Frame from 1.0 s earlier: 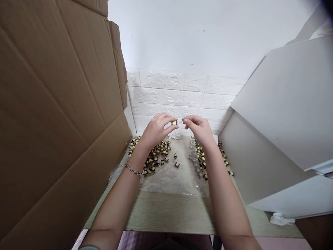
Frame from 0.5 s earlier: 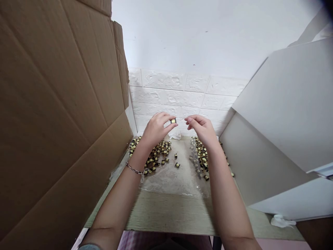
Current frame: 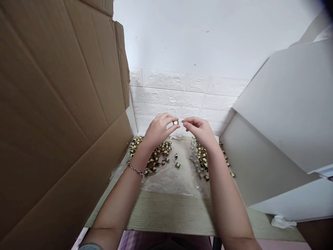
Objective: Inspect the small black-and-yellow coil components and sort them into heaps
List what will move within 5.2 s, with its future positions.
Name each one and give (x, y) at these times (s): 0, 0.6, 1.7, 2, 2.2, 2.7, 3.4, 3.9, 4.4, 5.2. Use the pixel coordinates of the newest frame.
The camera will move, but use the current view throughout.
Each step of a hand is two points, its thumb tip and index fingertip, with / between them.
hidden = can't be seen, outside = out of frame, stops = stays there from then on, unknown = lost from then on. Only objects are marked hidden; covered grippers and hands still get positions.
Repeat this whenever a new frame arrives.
left hand: (180, 126)/(179, 120) (181, 125)/(181, 120) (177, 121)/(178, 125) (175, 125)/(177, 128) (175, 127)/(174, 132) (174, 131)/(173, 133) (180, 127)/(177, 134) (180, 125)/(181, 129) (180, 123)/(180, 127) (178, 120)/(179, 122)
right hand: (184, 124)/(182, 123) (184, 122)/(182, 122) (180, 124)/(176, 125) (179, 125)/(176, 127) (178, 127)/(174, 129) (177, 129)/(174, 132) (181, 123)/(180, 127) (183, 122)/(181, 125) stops

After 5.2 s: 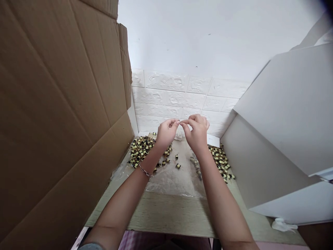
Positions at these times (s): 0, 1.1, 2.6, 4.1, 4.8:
small black-and-yellow coil: (177, 122) (176, 120) (177, 126) (182, 122) (191, 128)
left hand: (179, 121)/(180, 123) (177, 121)/(177, 120) (178, 129)/(179, 130) (182, 120)/(185, 124) (191, 125)/(195, 132)
right hand: (183, 122)/(181, 125) (180, 122)/(180, 122) (180, 126)/(178, 127) (186, 123)/(184, 123) (198, 127)/(197, 127)

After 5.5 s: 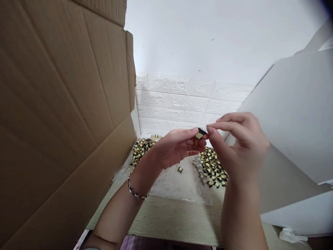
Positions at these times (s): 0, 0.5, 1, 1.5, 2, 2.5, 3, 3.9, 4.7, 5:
small black-and-yellow coil: (200, 134) (202, 134) (199, 129) (197, 131) (195, 127) (190, 124) (182, 125) (185, 129) stops
left hand: (198, 130)/(204, 140) (200, 130)/(206, 139) (202, 133)/(202, 126) (200, 136)/(199, 128) (199, 132)/(197, 125) (192, 127)/(191, 122) (184, 127)/(182, 124) (187, 130)/(186, 134) (185, 128)/(185, 130) (186, 127)/(186, 131)
right hand: (211, 129)/(210, 129) (214, 127)/(212, 129) (214, 134)/(211, 136) (212, 132)/(209, 135) (209, 137)/(207, 141) (199, 130)/(198, 132) (189, 127)/(186, 129) stops

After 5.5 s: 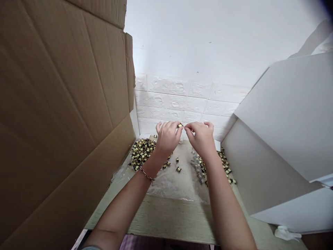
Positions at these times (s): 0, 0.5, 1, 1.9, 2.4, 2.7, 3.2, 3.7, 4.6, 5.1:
small black-and-yellow coil: (180, 126) (184, 129) (186, 128) (184, 129) (183, 129) (186, 127) (192, 128) (192, 125) (186, 126) (187, 127)
left hand: (181, 127)/(181, 125) (185, 132)/(183, 130) (186, 130)/(188, 132) (184, 127)/(184, 129) (184, 126)/(184, 129) (184, 125)/(187, 128) (189, 125)/(195, 131) (192, 124)/(195, 128) (188, 129)/(189, 125) (190, 130)/(190, 125)
right hand: (186, 128)/(185, 131) (189, 128)/(185, 130) (189, 127)/(187, 128) (189, 126)/(186, 128) (188, 127)/(184, 129) (191, 126)/(189, 128) (200, 128)/(196, 130) (198, 128)/(195, 130) (196, 128)/(194, 126) (196, 124)/(194, 126)

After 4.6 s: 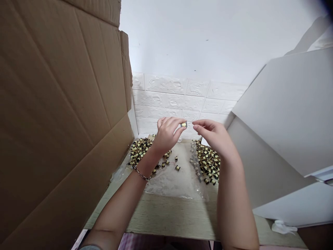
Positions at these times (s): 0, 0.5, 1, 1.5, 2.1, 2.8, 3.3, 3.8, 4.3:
left hand: (186, 127)/(187, 123) (187, 128)/(188, 124) (186, 128)/(187, 123) (186, 126)/(188, 121) (181, 122)/(181, 119) (179, 127)/(179, 122) (180, 129)/(180, 123) (181, 128)/(179, 123) (178, 124)/(180, 127)
right hand: (194, 126)/(191, 124) (194, 123)/(192, 124) (192, 125)/(191, 127) (191, 124)/(189, 126) (186, 124)/(184, 126) (184, 126)/(183, 127) (183, 127)/(182, 129) (184, 127)/(183, 131) (187, 124)/(184, 125)

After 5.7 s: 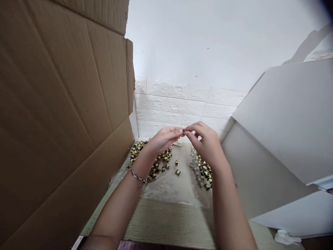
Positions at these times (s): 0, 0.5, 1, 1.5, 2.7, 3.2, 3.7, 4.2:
left hand: (184, 131)/(187, 134) (181, 129)/(180, 125) (182, 131)/(181, 127) (184, 135)/(183, 134) (180, 129)/(183, 132) (183, 128)/(184, 131) (182, 129)/(182, 125) (182, 130)/(182, 126)
right hand: (187, 132)/(183, 133) (186, 132)/(184, 125) (187, 131)/(185, 132) (187, 132)/(185, 134) (187, 130)/(184, 130) stops

